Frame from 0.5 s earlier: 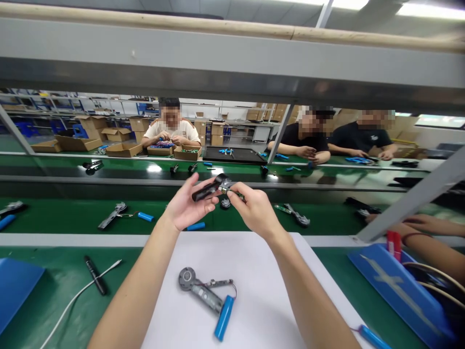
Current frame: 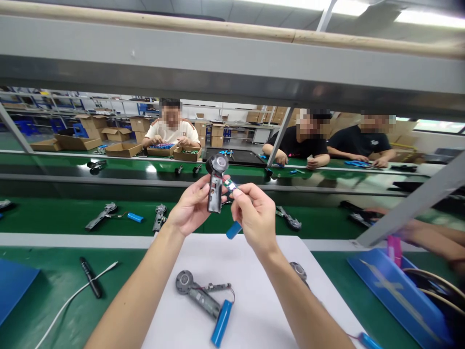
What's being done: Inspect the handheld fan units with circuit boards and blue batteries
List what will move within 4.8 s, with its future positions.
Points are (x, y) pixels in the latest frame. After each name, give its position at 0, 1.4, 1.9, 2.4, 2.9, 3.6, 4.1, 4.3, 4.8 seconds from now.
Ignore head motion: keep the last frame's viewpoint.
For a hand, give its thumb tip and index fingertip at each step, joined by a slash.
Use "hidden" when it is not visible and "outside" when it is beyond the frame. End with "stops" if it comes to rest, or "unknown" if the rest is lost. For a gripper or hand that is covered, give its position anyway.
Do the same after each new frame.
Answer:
black handheld fan unit with circuit board and blue battery: (216, 182) (212, 179) (221, 195) (243, 192) (261, 191) (232, 212) (256, 219) (240, 219) (163, 220)
black handheld fan unit with circuit board and blue battery: hidden hidden (169, 204) (169, 204) (169, 204) (169, 204) (169, 204) (169, 204) (153, 201)
left hand: (215, 184)/(219, 176) (220, 188)/(214, 169) (238, 208)/(227, 190) (225, 209)/(227, 198) (255, 221)/(259, 205) (220, 202)/(221, 205) (225, 209)/(225, 212) (212, 207)/(212, 211) (163, 201)/(165, 203)
right hand: (235, 188)/(234, 199) (223, 201)/(225, 187) (241, 206)/(252, 202) unknown

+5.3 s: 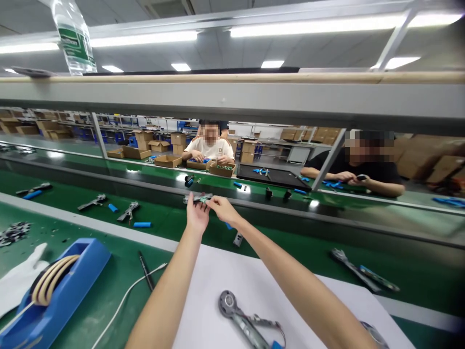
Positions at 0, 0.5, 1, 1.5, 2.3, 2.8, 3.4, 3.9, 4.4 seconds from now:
black handheld fan unit with circuit board and blue battery: (198, 199) (216, 189) (264, 200) (292, 211) (290, 208) (289, 208) (299, 219) (364, 229) outside
left hand: (194, 193)/(201, 195) (229, 188)/(219, 190) (270, 199)/(269, 201) (296, 215)/(299, 208) (298, 218)/(301, 207) (302, 219)/(302, 207) (324, 235)/(304, 223) (295, 248)/(293, 245) (318, 253)/(315, 246)
right hand: (206, 201)/(208, 207) (236, 208)/(237, 204) (276, 222)/(269, 233) (310, 235)/(298, 246) (310, 237)/(299, 247) (312, 235)/(303, 249) (306, 243)/(302, 221) unknown

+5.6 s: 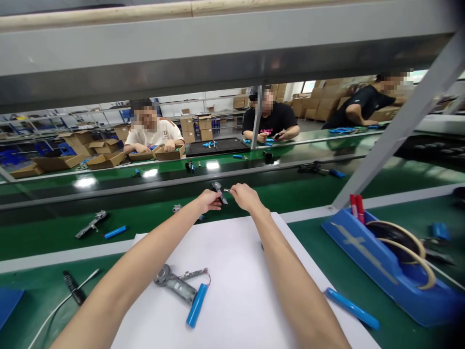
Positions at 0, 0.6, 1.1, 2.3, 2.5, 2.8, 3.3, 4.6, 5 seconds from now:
black handheld fan unit with circuit board and blue battery: (219, 192) (209, 199) (111, 216) stops
black handheld fan unit with circuit board and blue battery: (311, 168) (311, 168) (311, 168) (246, 149) (202, 147) (166, 182) (166, 186) (162, 164) (160, 167)
left hand: (223, 192)/(222, 195) (212, 206)/(208, 207) (222, 217)/(221, 220) (235, 258)/(241, 239) (202, 186)/(216, 197) (170, 171)/(183, 190) (182, 192)/(191, 193) (186, 181)/(187, 166) (183, 179)/(186, 165)
right hand: (233, 192)/(230, 193) (219, 197)/(222, 197) (210, 176)/(214, 183) (237, 152)/(240, 155) (210, 152)/(209, 160) (187, 186)/(186, 192) (194, 189)/(192, 193) (196, 175)/(192, 181) (193, 181)/(191, 188)

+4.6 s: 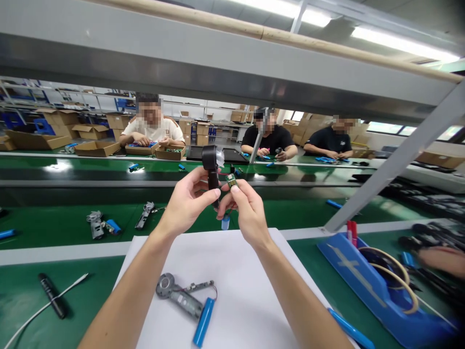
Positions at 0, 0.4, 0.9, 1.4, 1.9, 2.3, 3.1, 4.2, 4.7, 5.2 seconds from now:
black handheld fan unit with circuit board and blue battery: (213, 171) (210, 172) (212, 172) (216, 172) (223, 173) (219, 173) (219, 173) (230, 176) hidden hidden
left hand: (222, 189)/(221, 174) (219, 187)/(219, 173) (221, 184)/(213, 175) (226, 183)/(220, 173) (229, 186)/(225, 173) (223, 183)/(223, 170) (224, 184)/(223, 171) (234, 199)/(224, 187) (199, 190)/(197, 193) (212, 196)/(214, 200)
right hand: (232, 185)/(223, 190) (227, 190)/(220, 196) (212, 194)/(204, 205) (229, 188)/(220, 199) (227, 195)/(229, 212) (232, 192)/(233, 208) (230, 192)/(234, 208) (232, 193)/(236, 182) unknown

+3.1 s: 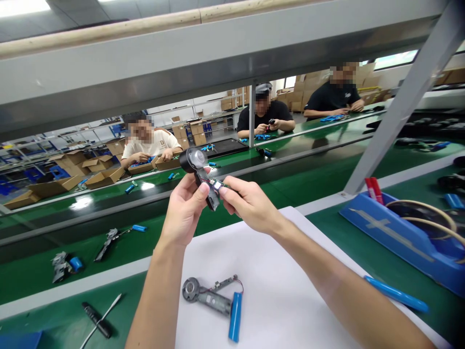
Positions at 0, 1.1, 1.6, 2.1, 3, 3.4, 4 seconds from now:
black handheld fan unit with circuit board and blue battery: (199, 174) hidden hidden hidden (161, 203) (187, 202) (200, 211)
left hand: (209, 183)/(208, 170) (221, 196)/(213, 186) (195, 194)/(194, 197) (210, 195)/(214, 199) (200, 188)/(207, 192) (201, 195)/(207, 197) (204, 209)/(204, 213)
right hand: (219, 189)/(229, 203) (223, 188)/(227, 176) unknown

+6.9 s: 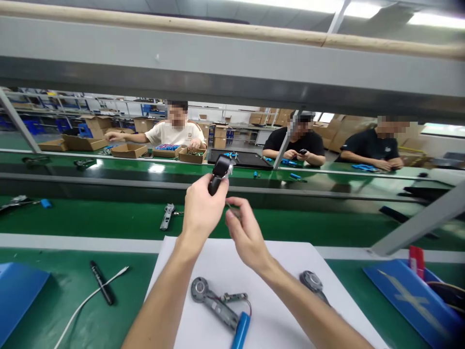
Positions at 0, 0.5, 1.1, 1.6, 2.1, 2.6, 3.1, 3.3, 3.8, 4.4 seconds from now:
black handheld fan unit with circuit board and blue battery: (220, 173) (243, 188) (261, 194) (256, 196) (263, 192) (264, 192) (257, 187) (253, 189) (255, 192) (265, 196)
left hand: (227, 181)/(223, 192) (260, 193)/(242, 206) (262, 199)/(248, 205) (255, 190)/(258, 196) (265, 193)/(260, 190) (268, 195)/(259, 189) (265, 192)/(253, 184) (265, 190)/(251, 190) (269, 189)/(262, 196) (281, 196)/(277, 202)
right hand: (225, 215)/(221, 208) (249, 210)/(249, 221) (258, 214)/(258, 227) (266, 209)/(265, 221) (274, 205)/(273, 219) (274, 205)/(274, 219) (267, 207)/(251, 195) (266, 204)/(261, 218) (276, 208)/(268, 222) (289, 222)/(275, 237)

